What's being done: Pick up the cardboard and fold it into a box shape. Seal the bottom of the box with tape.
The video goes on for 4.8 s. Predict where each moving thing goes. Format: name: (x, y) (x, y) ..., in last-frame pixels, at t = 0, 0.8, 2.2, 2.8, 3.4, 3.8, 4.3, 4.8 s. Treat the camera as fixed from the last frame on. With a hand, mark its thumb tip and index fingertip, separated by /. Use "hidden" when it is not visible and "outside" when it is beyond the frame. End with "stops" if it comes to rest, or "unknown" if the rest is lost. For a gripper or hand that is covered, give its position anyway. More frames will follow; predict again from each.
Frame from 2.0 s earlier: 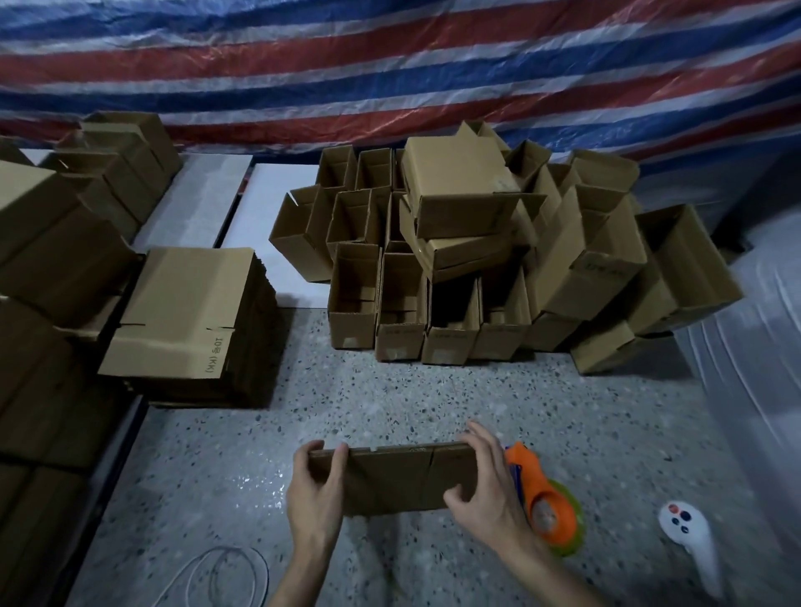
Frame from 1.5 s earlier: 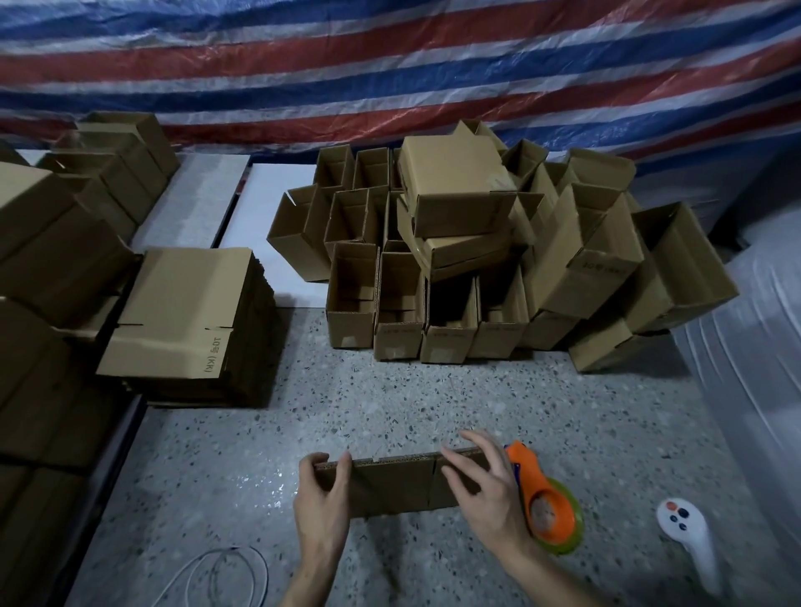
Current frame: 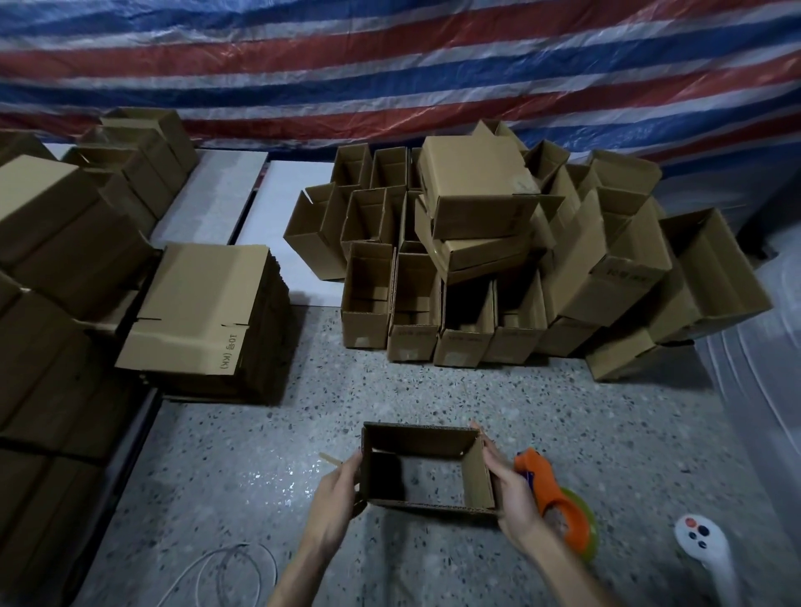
small brown cardboard box: (425, 471) (431, 487) (433, 473) (434, 474) (435, 475) (434, 473) (435, 474) (428, 476)
orange and blue tape dispenser: (553, 503) (553, 503) (553, 503) (553, 503) (553, 503) (553, 503) (544, 498) (479, 426)
left hand: (364, 452)/(385, 467) (374, 506)/(364, 504) (397, 500)/(392, 467) (401, 469)/(355, 411) (402, 479)/(393, 458) (401, 543)/(392, 462) (394, 508)/(389, 451) (392, 508)/(386, 448)

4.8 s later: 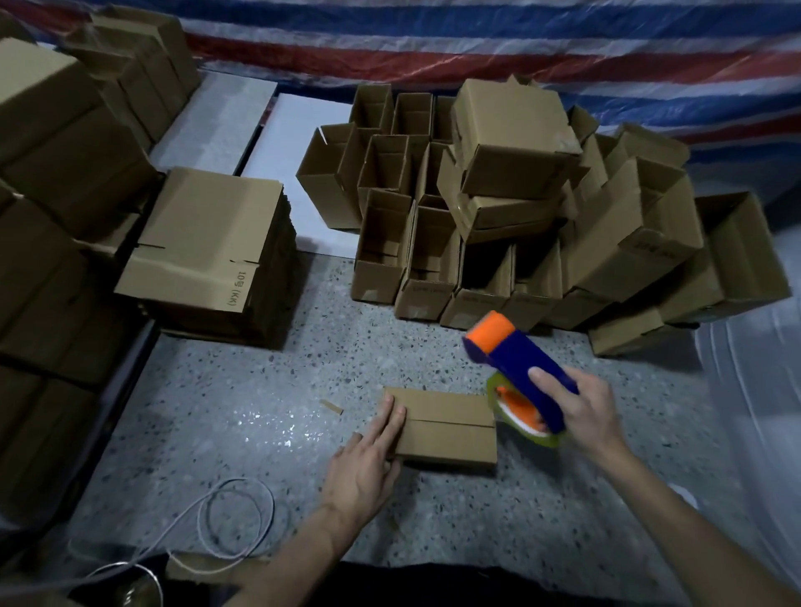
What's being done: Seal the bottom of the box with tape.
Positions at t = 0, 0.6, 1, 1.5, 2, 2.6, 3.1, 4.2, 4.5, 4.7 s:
small brown cardboard box: (438, 428) (431, 445) (423, 446) (423, 446) (428, 449) (434, 449) (443, 446) (457, 426) (461, 424) (463, 424)
orange and blue tape dispenser: (519, 378) (442, 414) (443, 414) (460, 418) (442, 425) (446, 426) (478, 424) (597, 430) (612, 441) (568, 439)
left hand: (398, 455)/(398, 398) (392, 403)/(406, 412) (397, 408)/(408, 418) (355, 438)/(363, 441) (378, 424)/(384, 437) (393, 422)/(386, 410) (390, 422)/(388, 412) (417, 406)/(399, 422) (418, 405)/(399, 419) (420, 400)/(402, 416)
right hand: (534, 372)/(533, 392) (455, 412)/(478, 422) (453, 410)/(477, 422) (461, 418)/(490, 422) (435, 425)/(465, 423) (434, 425)/(467, 423) (469, 420)/(493, 425) (598, 433)/(617, 436) (606, 438)/(647, 446) (551, 433)/(590, 436)

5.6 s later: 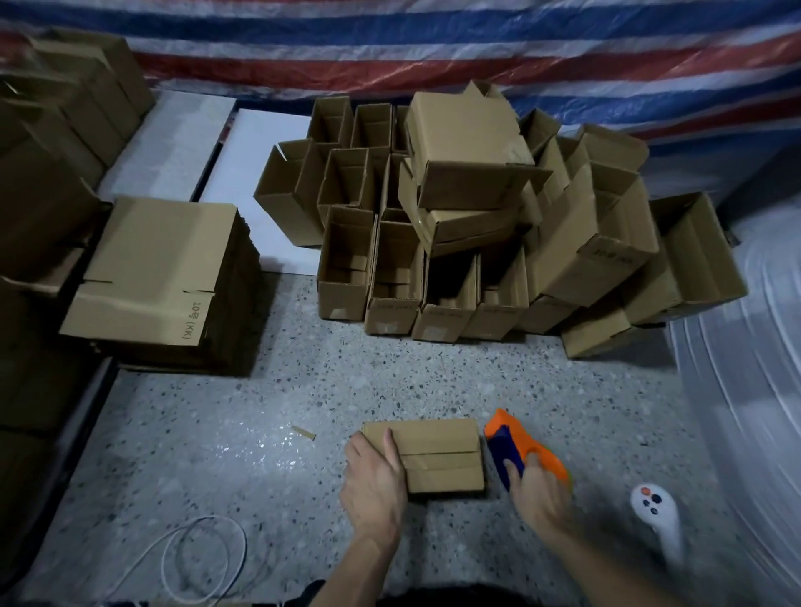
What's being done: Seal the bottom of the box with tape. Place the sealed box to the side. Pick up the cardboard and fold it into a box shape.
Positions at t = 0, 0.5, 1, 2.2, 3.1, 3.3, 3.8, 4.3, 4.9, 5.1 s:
small brown cardboard box: (425, 456) (422, 456) (419, 470) (264, 332) (282, 283) stops
small brown cardboard box: (153, 270) (153, 270) (153, 270) (153, 270) (153, 270) (153, 270) (134, 268) (149, 264) (399, 426) (400, 456)
orange and blue tape dispenser: (523, 453) (523, 478) stops
left hand: (387, 429)/(372, 446) (385, 428)/(373, 449) (355, 426)/(373, 484) (300, 387)/(229, 377) (265, 335)/(253, 327) (200, 332)/(213, 352) (162, 335)/(163, 338) (54, 347)/(38, 345) (285, 384)/(296, 377) (356, 430)/(304, 381)
right hand: (511, 459)/(524, 466) (447, 403)/(463, 407) (438, 413)/(447, 424) (394, 415)/(390, 398) (396, 401)/(394, 392) (392, 407)/(389, 397) (398, 429)/(395, 421) (387, 407)/(406, 358) (461, 401)/(470, 399) (459, 431)/(468, 430)

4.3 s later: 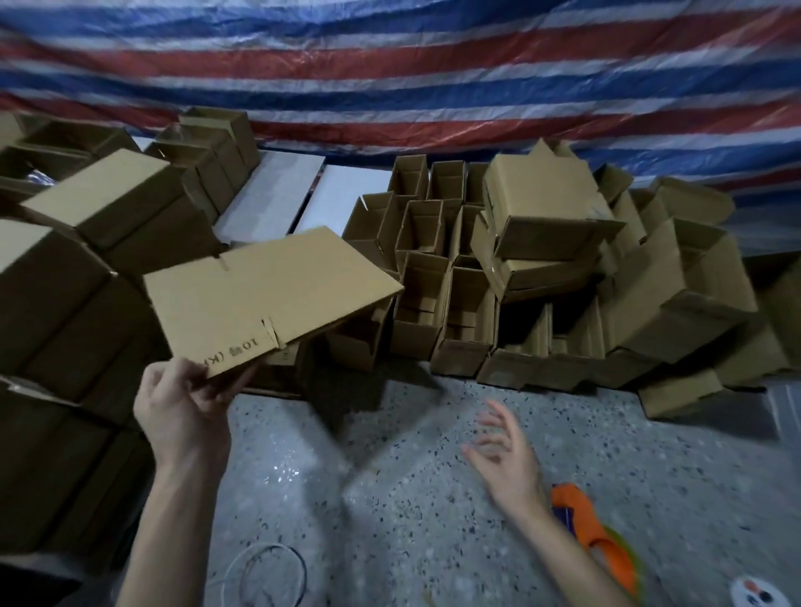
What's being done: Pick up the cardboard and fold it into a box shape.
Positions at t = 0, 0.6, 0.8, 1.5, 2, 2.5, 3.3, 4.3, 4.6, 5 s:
small brown cardboard box: (269, 298) (476, 468) (473, 500) (469, 498) (466, 496) (475, 479) (485, 489) stops
left hand: (201, 363)/(194, 361) (378, 414)/(381, 409) (433, 467)/(383, 414) (437, 473)/(414, 444) (441, 476)/(415, 445) (443, 482)/(425, 444) (430, 484)/(427, 477) (435, 479)/(427, 482) (450, 483)/(446, 481) (452, 542)/(452, 479)
right hand: (462, 448)/(482, 400) (544, 450)/(552, 449) (538, 481)/(547, 482) (498, 479)/(506, 455) (491, 489)/(509, 483) (522, 509)/(505, 456) (549, 487)/(540, 457) (512, 493)/(545, 473) (517, 495)/(517, 484) (515, 550)/(514, 473)

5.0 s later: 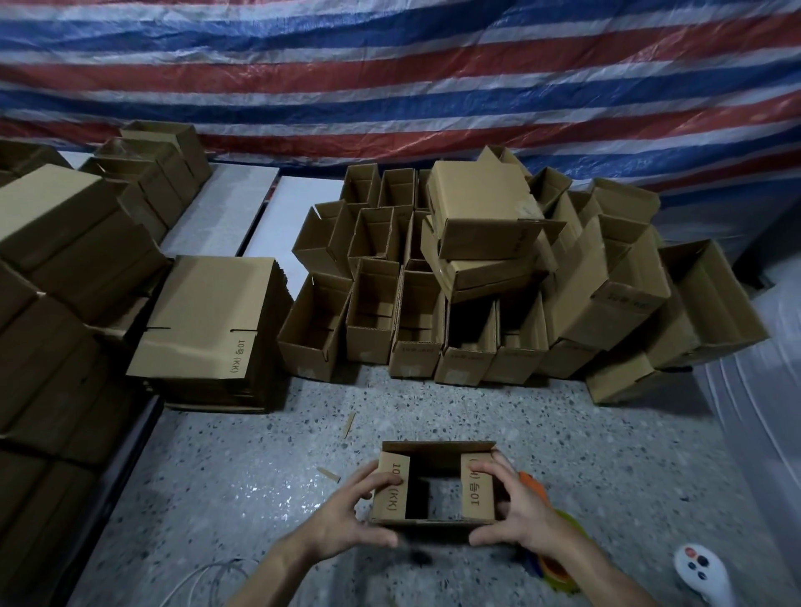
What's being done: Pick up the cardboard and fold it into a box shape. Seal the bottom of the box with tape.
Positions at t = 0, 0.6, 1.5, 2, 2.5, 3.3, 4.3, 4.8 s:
small brown cardboard box: (436, 483) (436, 482) (434, 485) (441, 486) (439, 488) (436, 505) (412, 505) (412, 505)
orange and blue tape dispenser: (554, 538) (554, 538) (554, 538) (554, 538) (544, 519) (437, 475) (409, 476) (423, 471)
left hand: (402, 539)/(403, 477) (413, 492)/(367, 434) (407, 493)/(396, 475) (428, 523)/(412, 466) (422, 517)/(412, 462) (415, 509)/(419, 504) (369, 475)/(382, 489) (365, 486)/(372, 493)
right hand: (463, 540)/(464, 466) (458, 496)/(489, 428) (463, 498)/(465, 464) (502, 496)/(497, 474) (510, 534)/(518, 494) (456, 455)/(483, 478) (430, 462)/(461, 477) (439, 458)/(470, 477)

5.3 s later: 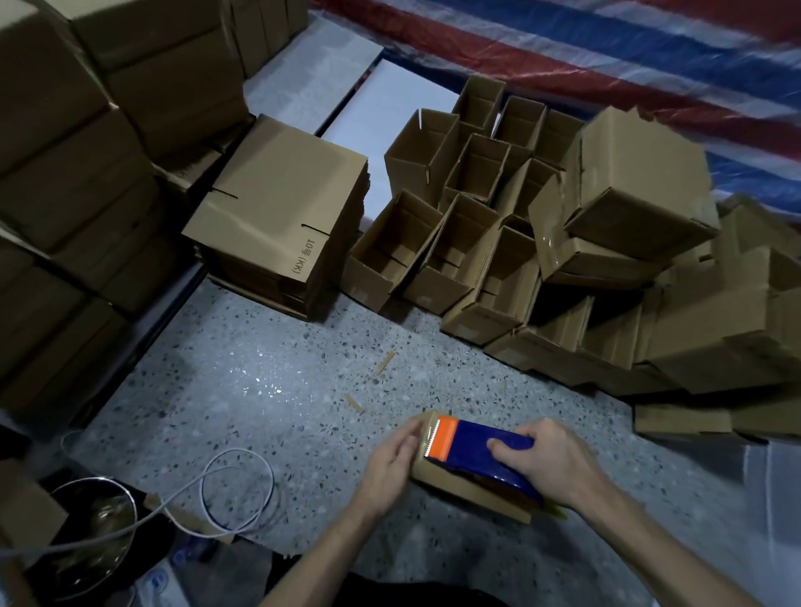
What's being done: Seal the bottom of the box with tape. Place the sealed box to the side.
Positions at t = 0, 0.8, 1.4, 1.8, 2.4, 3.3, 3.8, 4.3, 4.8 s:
small brown cardboard box: (466, 483) (485, 488) (517, 500) (529, 483) (533, 482) (530, 480) (489, 489) (501, 316) (496, 208)
orange and blue tape dispenser: (483, 458) (542, 480) (558, 493) (667, 537) (612, 501) (572, 522) (597, 539) stops
left hand: (411, 438)/(416, 418) (431, 440)/(439, 441) (457, 410)/(459, 437) (464, 414)/(455, 432) (469, 415)/(456, 432) (457, 411)/(453, 428) (439, 416)/(445, 479) (432, 341)/(373, 311) (485, 223)/(417, 237)
right hand: (485, 439)/(512, 467) (530, 455)/(551, 484) (538, 473)/(559, 500) (661, 525)/(685, 555) (581, 473)/(615, 496) (549, 522)/(577, 532) (527, 442)/(511, 454) (536, 378)/(530, 367) (533, 416)/(522, 416)

